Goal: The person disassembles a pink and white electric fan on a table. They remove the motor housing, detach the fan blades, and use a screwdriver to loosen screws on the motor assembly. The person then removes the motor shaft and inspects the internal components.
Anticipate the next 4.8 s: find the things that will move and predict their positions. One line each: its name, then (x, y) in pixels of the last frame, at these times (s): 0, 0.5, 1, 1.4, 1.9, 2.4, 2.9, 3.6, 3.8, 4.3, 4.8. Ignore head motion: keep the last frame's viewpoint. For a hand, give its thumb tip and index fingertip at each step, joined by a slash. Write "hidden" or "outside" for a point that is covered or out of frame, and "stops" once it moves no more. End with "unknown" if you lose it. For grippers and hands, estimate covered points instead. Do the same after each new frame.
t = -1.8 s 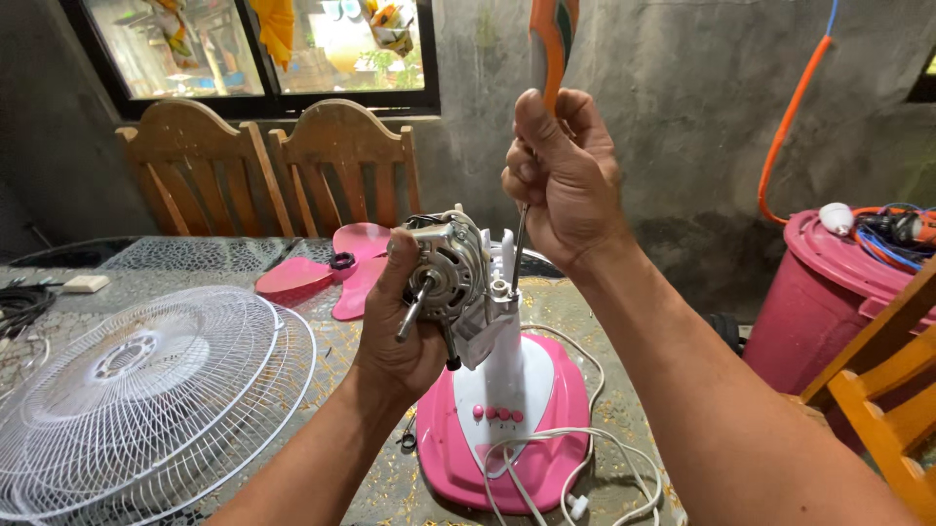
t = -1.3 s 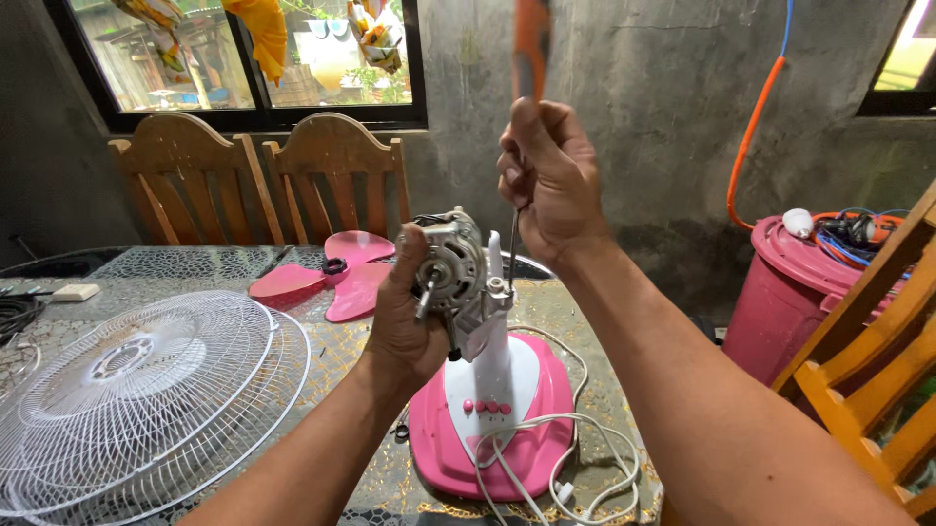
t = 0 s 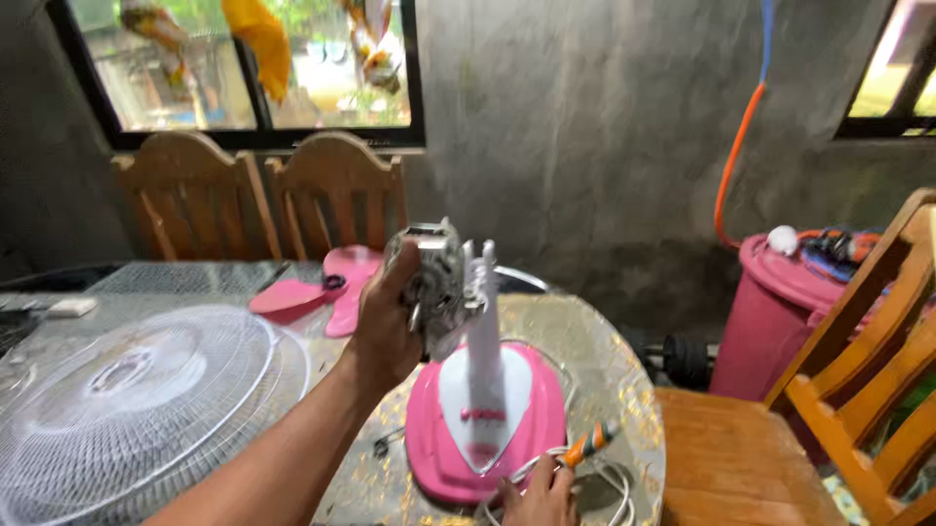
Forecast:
orange and gray screwdriver: (572, 456) (567, 416) (559, 382) (518, 264) (496, 92) (490, 110) (487, 118) stops
metal fan motor: (433, 281) (438, 259) (430, 261) (426, 256) (429, 252) (430, 252) (430, 251) (431, 251) (428, 251) (429, 252) (437, 253)
white plastic motor bracket: (453, 324) (462, 306) (460, 307) (454, 304) (456, 302) stops
left hand: (407, 242)/(435, 236) (408, 221)/(448, 222) (398, 220)/(441, 225) (392, 219)/(437, 223) (397, 214)/(438, 219) (398, 212)/(440, 220) (398, 213)/(441, 225) (400, 214)/(442, 224) (399, 214)/(438, 224) (399, 213)/(438, 225) (409, 215)/(444, 224)
right hand: (501, 467)/(550, 433) (516, 442)/(541, 432) (543, 415)/(560, 405) (517, 296)/(525, 256) (487, 89)/(491, 84) (484, 114)/(483, 113) (460, 121)/(478, 105) (462, 126)/(474, 118) (480, 115)/(476, 100) (467, 129)/(475, 117) (458, 135)/(480, 112)

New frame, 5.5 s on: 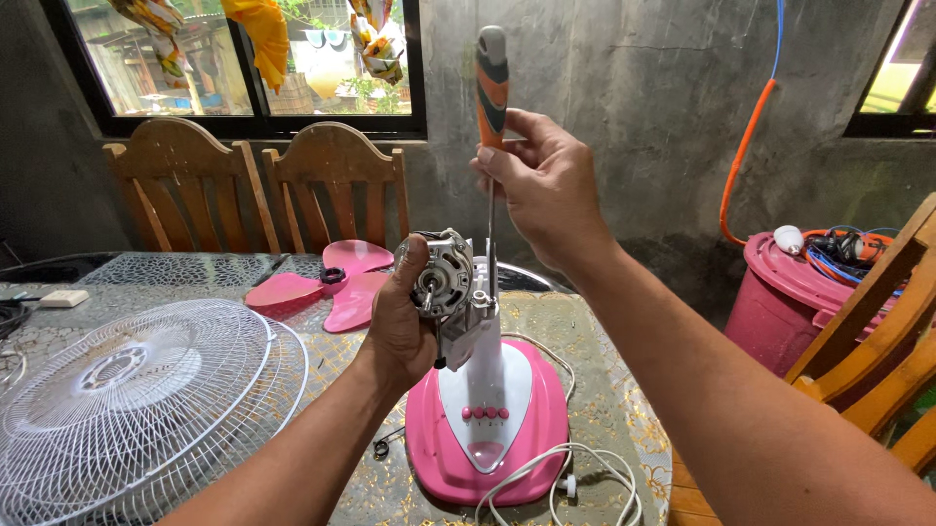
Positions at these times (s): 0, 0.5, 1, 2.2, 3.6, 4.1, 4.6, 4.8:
orange and gray screwdriver: (491, 146) (500, 145) (492, 146) (516, 252) (511, 291) (554, 296) (439, 521) (442, 513)
metal fan motor: (440, 278) (439, 278) (442, 279) (433, 275) (431, 272) (423, 270) (404, 283) (400, 292)
left hand: (413, 239)/(452, 253) (415, 238)/(454, 252) (419, 238)/(460, 251) (403, 237)/(454, 248) (398, 234)/(442, 245) (385, 231)/(434, 237) (359, 244)/(412, 244) (352, 261)/(407, 258)
right hand: (480, 146)/(489, 112) (488, 147)/(498, 118) (481, 153)/(487, 120) (476, 276)/(498, 278) (480, 285)/(484, 308) (513, 290)/(512, 296) (457, 521)/(451, 508) (449, 523)/(447, 506)

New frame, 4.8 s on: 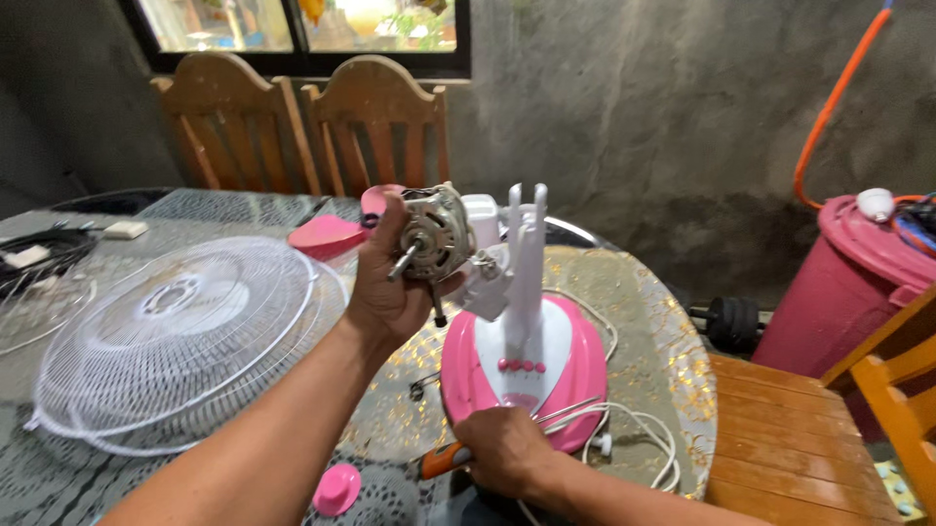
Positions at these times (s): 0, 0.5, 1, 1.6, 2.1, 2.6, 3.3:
orange and gray screwdriver: (465, 454) (461, 464) (466, 475) (483, 457) stops
metal fan motor: (433, 234) (415, 251) (415, 244) (420, 227) (436, 199) (469, 192) (427, 213)
white plastic motor bracket: (484, 285) (485, 292) (481, 288) (488, 281) (497, 267) (521, 264) (516, 259)
left hand: (384, 197)/(441, 199) (365, 215)/(431, 220) (362, 202)/(430, 204) (368, 181)/(431, 193) (397, 144)/(453, 156) (424, 131)/(476, 149) (376, 183)/(437, 183)
right hand: (472, 464)/(470, 448) (460, 466)/(468, 457) (466, 499)/(465, 462) (500, 318)/(520, 312) (528, 235)/(474, 274) (540, 232)/(503, 268) (534, 227)/(507, 249)

